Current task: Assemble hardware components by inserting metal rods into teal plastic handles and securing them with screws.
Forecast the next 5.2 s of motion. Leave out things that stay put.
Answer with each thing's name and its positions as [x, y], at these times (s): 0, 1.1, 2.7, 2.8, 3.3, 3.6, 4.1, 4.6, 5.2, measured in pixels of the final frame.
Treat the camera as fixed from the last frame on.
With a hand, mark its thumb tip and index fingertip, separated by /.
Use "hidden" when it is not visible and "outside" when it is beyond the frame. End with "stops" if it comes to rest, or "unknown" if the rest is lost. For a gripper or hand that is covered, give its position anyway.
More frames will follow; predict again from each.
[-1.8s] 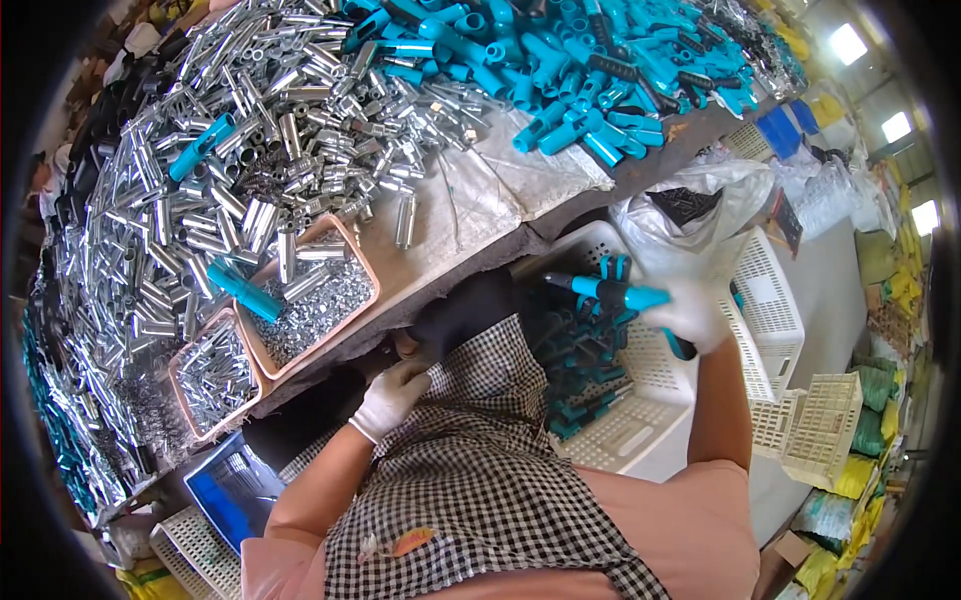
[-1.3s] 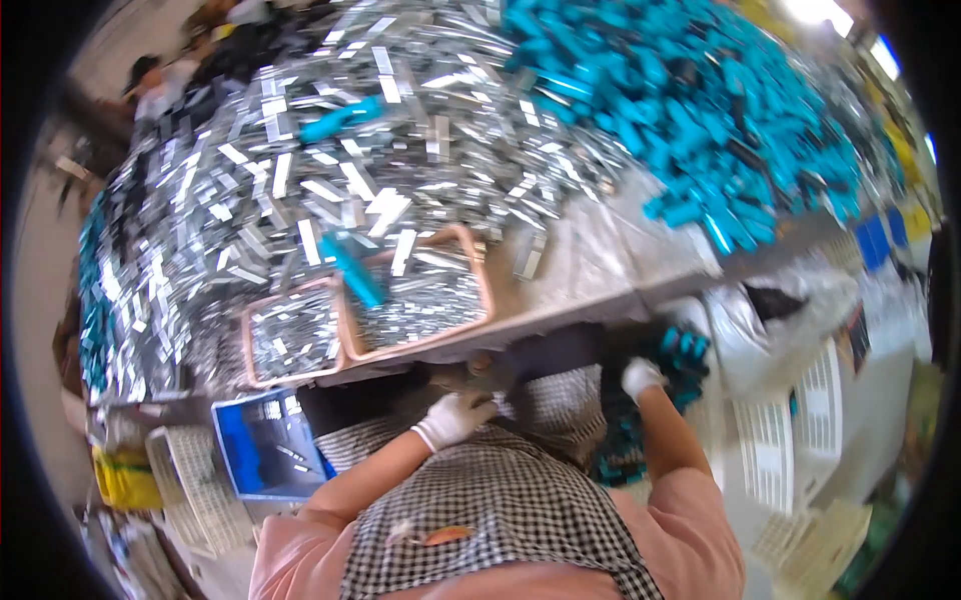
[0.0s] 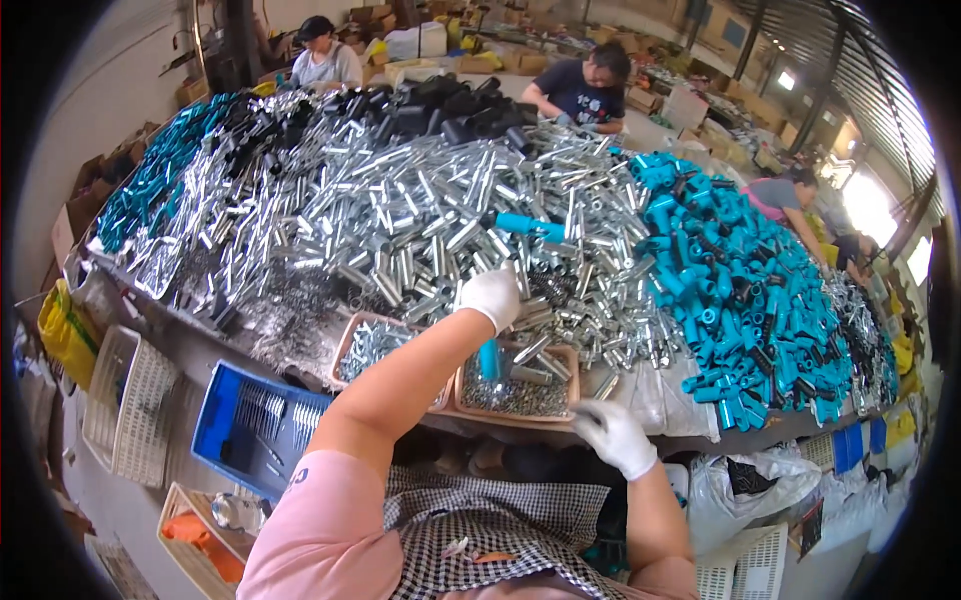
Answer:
slotted metal tube: hidden [491, 410] [517, 416] [521, 427] [485, 470] [474, 477] [473, 468] [450, 471] [454, 459]
left hand: [524, 307]/[500, 276] [478, 406]/[474, 399] [408, 363]/[408, 332] [421, 397]/[420, 369] [474, 489]/[482, 460] [464, 498]/[468, 472] [287, 431]/[280, 434] [300, 422]/[293, 417] [292, 407]/[288, 409]
right hand: [576, 424]/[575, 409] [534, 456]/[515, 440] [537, 444]/[527, 420] [535, 448]/[527, 425] [504, 479]/[495, 443] [477, 489]/[470, 456] [478, 483]/[478, 464] [452, 486]/[456, 465] [455, 477]/[462, 455]

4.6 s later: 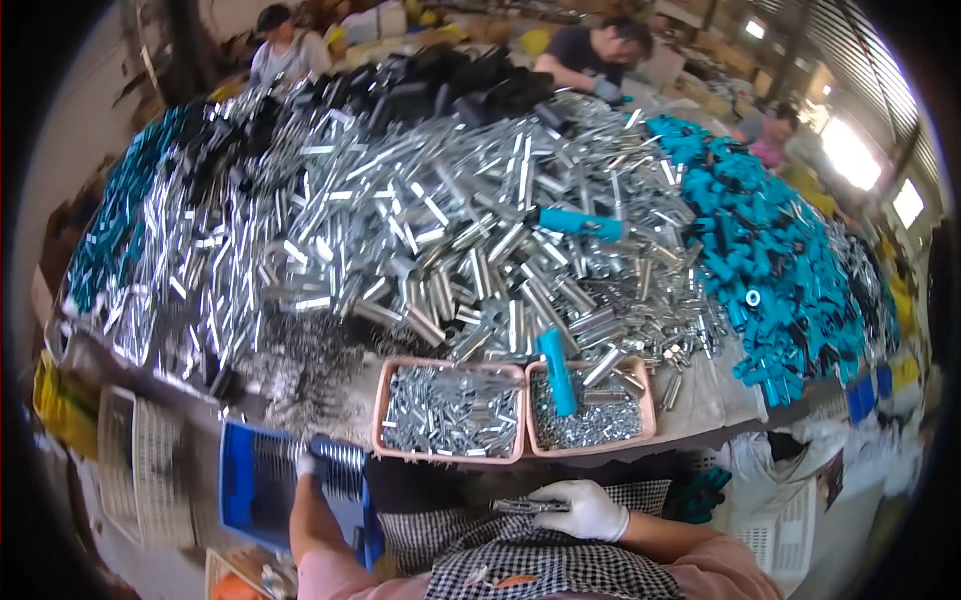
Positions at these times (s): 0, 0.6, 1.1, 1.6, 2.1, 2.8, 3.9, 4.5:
teal slotted plastic sleeve: [557, 372] [557, 372] [557, 372] [557, 372] [557, 372] [557, 372] [557, 372] [542, 492]
slotted metal tube: [529, 507] [535, 496] [572, 507] [602, 508] [597, 506] [593, 505] [631, 484] [603, 495]
thin metal rod: hidden hidden [468, 486] [535, 490] [543, 490] [556, 494] hidden hidden
left hand: [326, 452]/[317, 446] [319, 447]/[316, 450] [447, 466]/[435, 454] [518, 473]/[512, 467] [524, 479]/[531, 478] [548, 486]/[556, 485] [536, 357]/[546, 346] [514, 510]/[534, 477]
right hand: [535, 523]/[533, 498] [540, 515]/[541, 489] [577, 523]/[584, 499] [603, 522]/[618, 502] [600, 518]/[616, 500] [604, 523]/[620, 502] [627, 505]/[641, 484] [611, 513]/[621, 489]

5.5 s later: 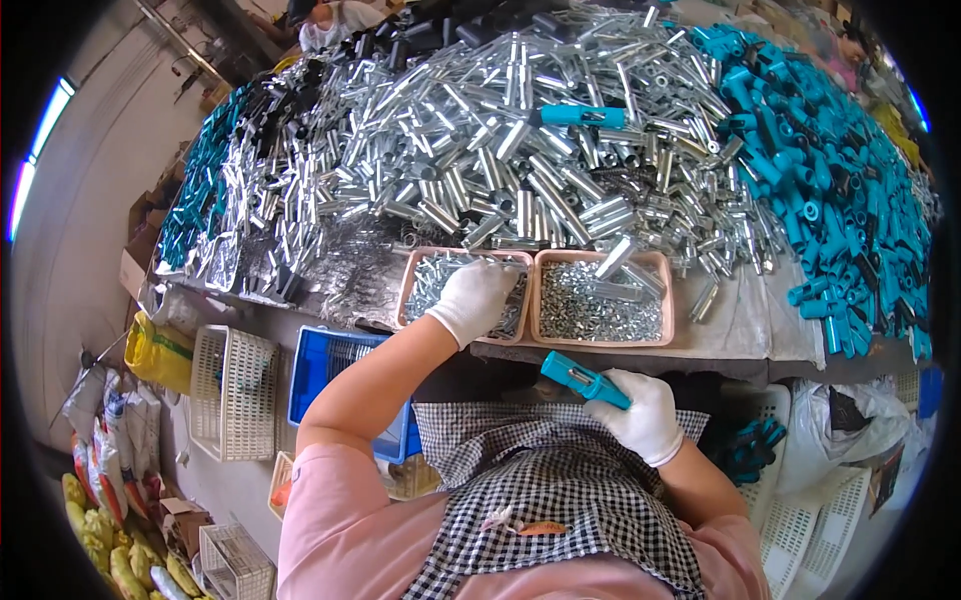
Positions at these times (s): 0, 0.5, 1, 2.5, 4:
teal slotted plastic sleeve: [583, 381] [579, 391] [586, 417] [606, 428] [719, 356]
left hand: [498, 292]/[505, 280] [501, 309]/[508, 299] [567, 415]/[564, 409] [591, 436]/[585, 410] [589, 417]/[592, 372]
right hand: [589, 408]/[601, 386] [578, 417]/[597, 398] [573, 433]/[592, 406] [598, 449]/[612, 410] [716, 401]/[740, 366]

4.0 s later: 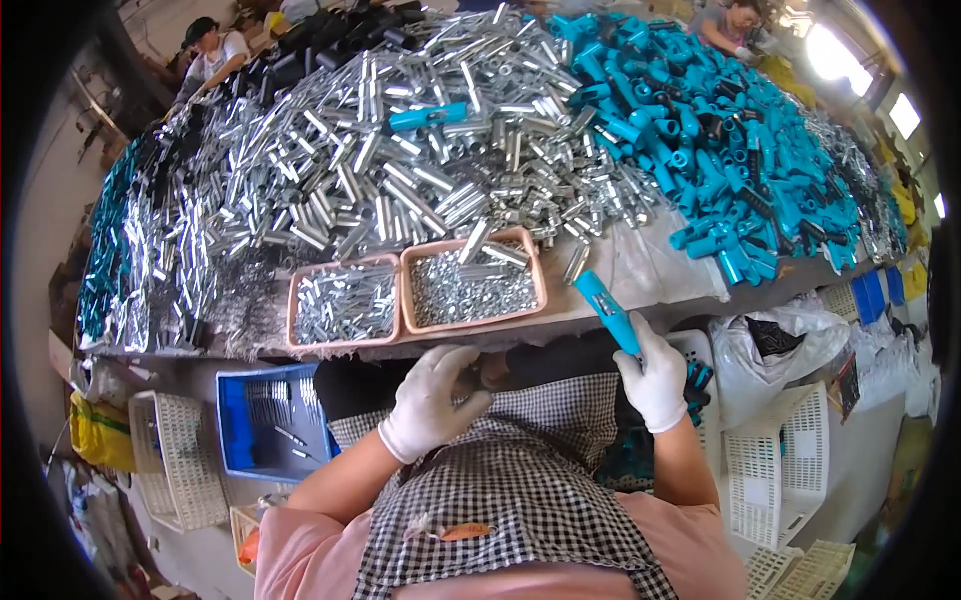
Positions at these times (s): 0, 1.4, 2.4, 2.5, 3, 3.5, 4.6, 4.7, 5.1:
teal slotted plastic sleeve: [607, 312] [502, 364] [482, 367] [477, 366] [484, 391] [500, 398] [506, 338] [506, 339] [487, 344]
left hand: [484, 396]/[474, 351] [456, 297]/[444, 299] [424, 304]/[432, 296] [428, 329]/[434, 320] [461, 400]/[461, 383] [465, 400]/[475, 379] [461, 289]/[452, 291] [456, 287]/[449, 286] [443, 328]/[447, 317]
right hand: [618, 356]/[632, 317] [530, 400]/[524, 359] [512, 398]/[509, 362] [509, 397]/[506, 362] [499, 414]/[491, 379] [511, 420]/[489, 362] [528, 363]/[506, 342] [530, 361]/[507, 343] [513, 362]/[489, 347]

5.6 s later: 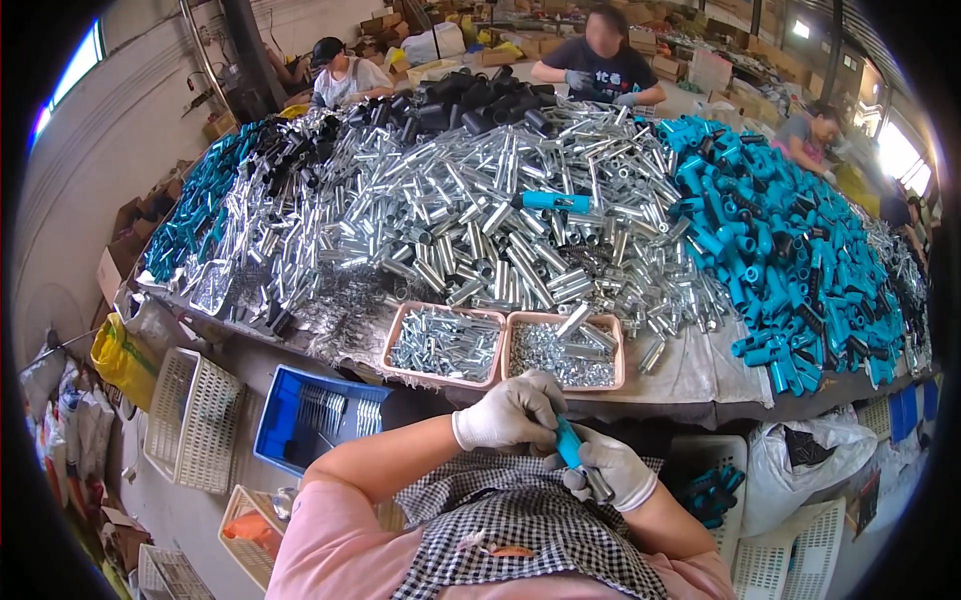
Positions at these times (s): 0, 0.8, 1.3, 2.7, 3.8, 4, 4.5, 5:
teal slotted plastic sleeve: [566, 438] [559, 461] [566, 412] [575, 348] [592, 352] [594, 345] [596, 342] [561, 404]
short metal cylinder fitting: [598, 484] hidden hidden hidden hidden [606, 406] [606, 408] [586, 470]
black plastic sleeve: hidden hidden hidden hidden hidden hidden [507, 267] [504, 239]
left hand: [549, 443]/[547, 434] [536, 467]/[541, 448] [551, 417]/[543, 388] [502, 121]/[482, 100] [480, 129]/[491, 110] [496, 142]/[501, 124] [501, 281]/[508, 248] [493, 333]/[493, 292]
right hand: [583, 443]/[553, 430] [564, 484]/[554, 443] [572, 434]/[561, 398] [584, 375]/[571, 354] [601, 386]/[589, 352] [606, 370]/[584, 351] [615, 364]/[587, 349] [587, 427]/[555, 403]

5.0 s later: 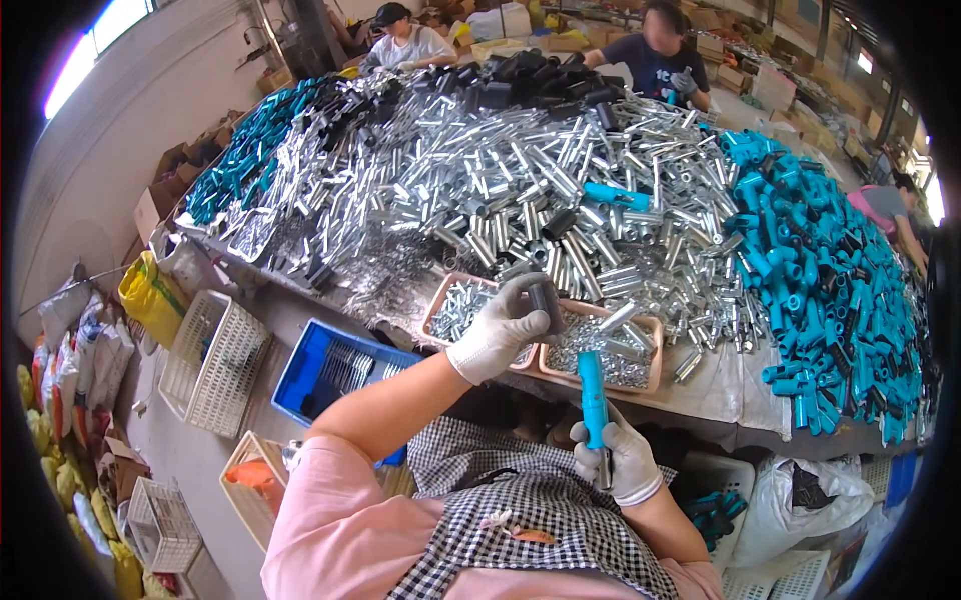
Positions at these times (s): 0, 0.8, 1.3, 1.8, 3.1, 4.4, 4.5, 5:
teal slotted plastic sleeve: [593, 399] [537, 445] [542, 444] [539, 446] hidden hidden hidden hidden
short metal cylinder fitting: [605, 469] [555, 473] [527, 474] [524, 477] hidden hidden hidden hidden
black plastic sleeve: [550, 307] [537, 283] stops
black plastic sleeve: [533, 304] [546, 410] [558, 405] [556, 406] [603, 434] [572, 427] [563, 428] [556, 467]
teal and black pistol grip: hidden hidden hidden hidden hidden [659, 453] [659, 459] [615, 480]
left hand: [538, 317]/[543, 276] [550, 373]/[568, 382] [563, 419]/[567, 422] [569, 428]/[567, 430] [588, 459]/[590, 437] [563, 438]/[561, 420] [549, 438]/[550, 420] [528, 477]/[535, 459]
right hand: [615, 426]/[586, 397] [537, 453]/[515, 447] [636, 266]/[649, 249] [661, 259]/[666, 263] [636, 431]/[637, 413] [669, 415]/[641, 424] [652, 477]/[637, 431] [613, 492]/[597, 466]

